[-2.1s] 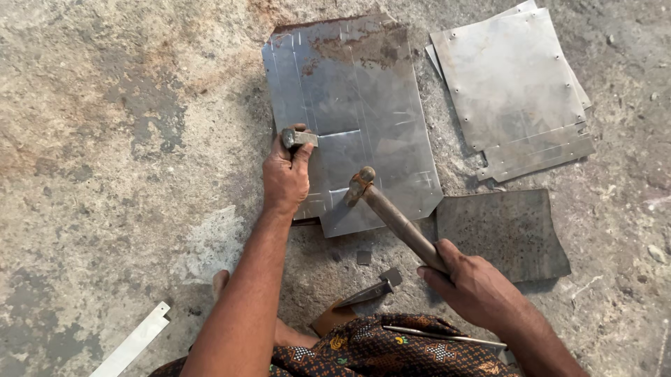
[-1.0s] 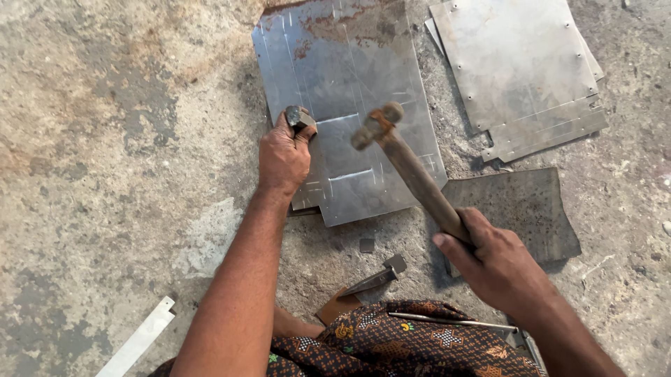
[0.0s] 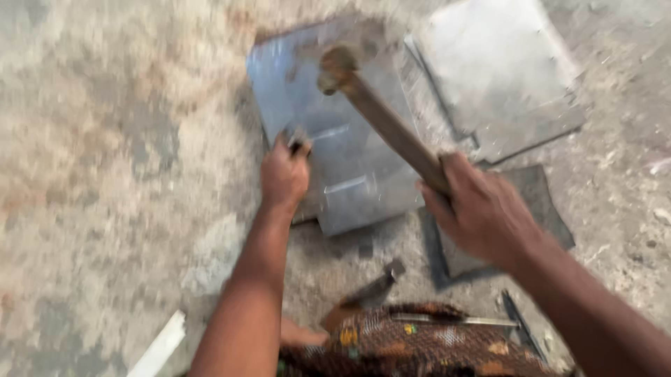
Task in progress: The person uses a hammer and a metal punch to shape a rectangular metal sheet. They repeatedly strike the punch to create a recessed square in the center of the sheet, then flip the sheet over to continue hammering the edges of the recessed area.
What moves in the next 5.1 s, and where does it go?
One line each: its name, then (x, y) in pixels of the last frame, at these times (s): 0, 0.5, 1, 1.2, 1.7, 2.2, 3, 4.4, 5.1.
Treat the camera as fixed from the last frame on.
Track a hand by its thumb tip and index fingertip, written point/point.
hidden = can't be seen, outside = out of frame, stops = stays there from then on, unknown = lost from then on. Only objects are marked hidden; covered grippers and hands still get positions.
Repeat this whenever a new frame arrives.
wooden-handled ball-peen hammer: (407, 145) (429, 192) (380, 155) (396, 148) (445, 117) (428, 158) (429, 191) (418, 152) (424, 197)
short steel chisel punch: (297, 141) (294, 138) (309, 127) (299, 138) (310, 136) (301, 139) (295, 140) (301, 152) (299, 157)
left hand: (307, 144)/(296, 137) (307, 141)/(301, 131) (322, 135)/(310, 125) (312, 140)/(302, 130) (323, 142)/(315, 135) (310, 146)/(305, 135) (305, 146)/(303, 135) (315, 159)/(308, 153) (311, 162)/(309, 158)
right hand: (429, 192)/(447, 190) (434, 227)/(449, 218) (400, 190)/(415, 184) (412, 192)/(433, 183) (446, 187)/(472, 161) (432, 192)/(450, 194) (430, 220)/(439, 214) (438, 214)/(452, 195) (436, 236)/(454, 232)

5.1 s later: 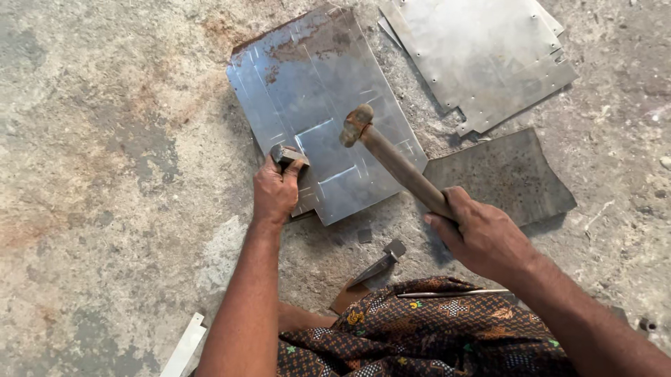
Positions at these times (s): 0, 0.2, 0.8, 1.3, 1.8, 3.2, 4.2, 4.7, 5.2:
wooden-handled ball-peen hammer: (414, 181) (399, 172) (397, 167) (383, 158) (385, 170) (387, 172) (352, 201) (380, 177) (381, 192)
short steel chisel punch: (289, 156) (294, 160) (291, 165) (293, 163) (290, 171) (299, 177) (304, 180) (307, 182) (311, 182)
left hand: (301, 160)/(300, 155) (308, 163)/(302, 157) (303, 166)/(297, 159) (310, 167)/(303, 163) (302, 173)/(297, 169) (313, 182)/(307, 175) (318, 186)/(314, 180) (320, 187)/(310, 176) (320, 189)/(310, 174)
right hand: (429, 220)/(449, 213) (419, 216)/(439, 208) (415, 210)/(433, 201) (415, 219)/(432, 199) (417, 211)/(435, 206) (420, 227)/(441, 213) (395, 229)/(406, 213) (422, 223)/(442, 212) (413, 213)/(428, 211)

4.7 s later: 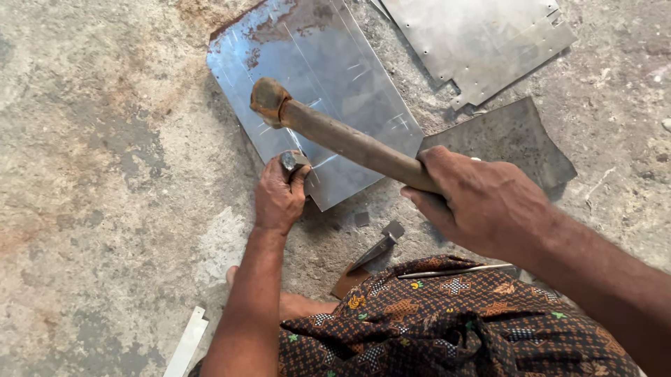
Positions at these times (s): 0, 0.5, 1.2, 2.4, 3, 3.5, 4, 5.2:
wooden-handled ball-peen hammer: (367, 152) (371, 168) (320, 163) outside (339, 141) (326, 148) (333, 134) (342, 149)
short steel chisel punch: (295, 162) (300, 162) hidden (263, 129) (269, 127) (273, 136) (279, 131) (289, 141)
left hand: (309, 167)/(298, 156) (310, 169)/(299, 155) (293, 174)/(297, 169) (271, 134)/(263, 122) (284, 129)/(272, 121) (283, 135)/(276, 128) (291, 137)/(280, 127) (301, 146)/(293, 137)
right hand: (413, 198)/(434, 185) (404, 188)/(421, 185) (397, 220)/(413, 198) (657, 192)/(659, 204) (398, 207)/(383, 154) (371, 192)/(346, 151) (386, 179)/(359, 141) (393, 189)/(368, 154)

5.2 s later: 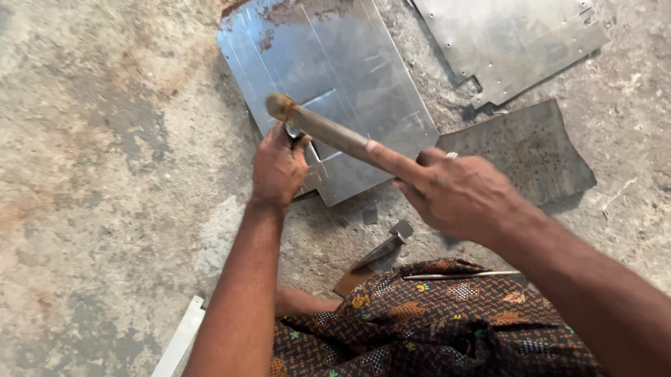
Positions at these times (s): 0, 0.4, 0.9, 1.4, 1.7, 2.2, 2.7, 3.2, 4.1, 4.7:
wooden-handled ball-peen hammer: (351, 142) (351, 154) (341, 145) (348, 161) (340, 160) (432, 86) (412, 101) (412, 106) (454, 122) (391, 103)
short steel chisel punch: (295, 132) (297, 144) (296, 148) (300, 156) (292, 153) (278, 148) (256, 133) (309, 83) (313, 81) (321, 80)
left hand: (306, 137)/(299, 128) (307, 144)/(298, 133) (309, 152)/(298, 139) (311, 159)/(303, 147) (305, 158)/(303, 153) (288, 148)/(278, 139) (266, 132)/(259, 126) (319, 89)/(314, 74) (323, 87)/(321, 76) (330, 89)/(320, 73)
right hand: (401, 187)/(378, 150) (406, 197)/(378, 162) (408, 211)/(391, 158) (405, 220)/(399, 177) (407, 226)/(400, 177) (423, 135)/(445, 118) (403, 145)/(420, 120) (399, 147)/(414, 125) (461, 166)/(475, 133) (419, 149)/(420, 88)

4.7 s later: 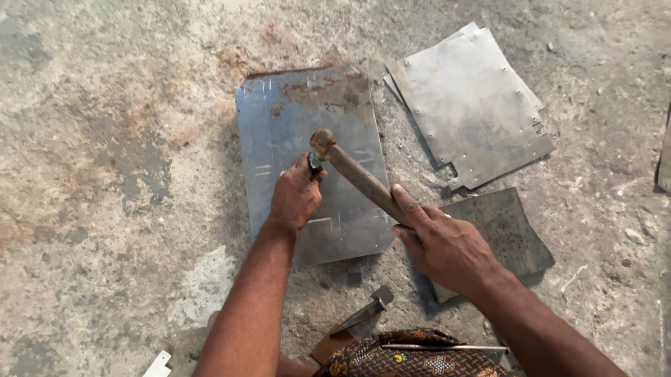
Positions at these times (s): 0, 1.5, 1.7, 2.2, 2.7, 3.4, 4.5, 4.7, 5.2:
wooden-handled ball-peen hammer: (375, 191) (409, 167) (380, 184) (411, 200) (407, 194) (386, 191) (415, 205) (416, 170) (410, 200)
short steel chisel punch: (316, 163) (314, 165) (314, 163) (317, 168) (313, 178) (321, 179) (311, 184) (314, 185) (313, 190)
left hand: (322, 172)/(316, 158) (321, 171)/(318, 168) (319, 171)/(320, 166) (324, 176)/(318, 165) (320, 183)/(311, 168) (325, 186)/(320, 173) (320, 191)/(314, 184) (321, 191)/(316, 185) (322, 196)/(318, 188)
right hand: (396, 231)/(399, 182) (426, 246)/(451, 188) (405, 223)/(397, 193) (426, 251)/(437, 197) (435, 230)/(437, 187) (413, 227)/(417, 205) (434, 254)/(444, 217) (444, 247)/(459, 203) (429, 247)/(440, 224)

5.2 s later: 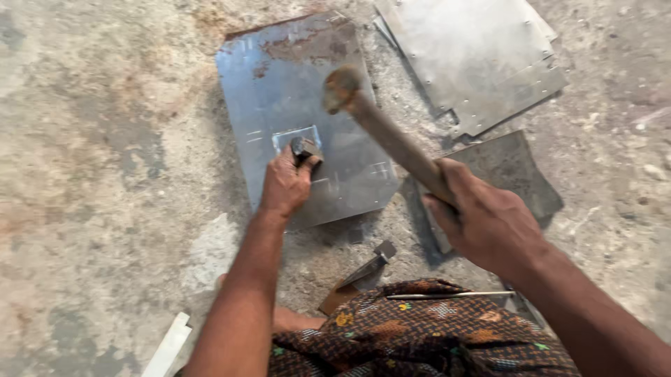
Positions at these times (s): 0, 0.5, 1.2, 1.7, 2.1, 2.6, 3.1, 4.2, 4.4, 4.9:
wooden-handled ball-peen hammer: (406, 153) (414, 115) (425, 129) (420, 157) (380, 178) (407, 120) (404, 148) (397, 163) (393, 174) (434, 165)
short steel chisel punch: (305, 151) (312, 155) (311, 161) (308, 165) (314, 163) (312, 168) (311, 171) (315, 175) (320, 176) (292, 156)
left hand: (315, 157)/(310, 148) (323, 161)/(314, 153) (320, 167)/(317, 157) (316, 172)/(311, 166) (323, 171)/(313, 158) (323, 173)/(317, 164) (321, 179)/(316, 171) (325, 180)/(320, 165) (327, 181)/(323, 164) (302, 159)/(292, 140)
right hand: (428, 203)/(440, 176) (418, 207)/(433, 184) (441, 220)/(462, 190) (446, 211)/(460, 194) (414, 216)/(423, 206) (444, 209)/(464, 180) (434, 205)/(454, 193) (434, 235)/(446, 206) (418, 237)/(436, 210) (438, 213)/(451, 202)

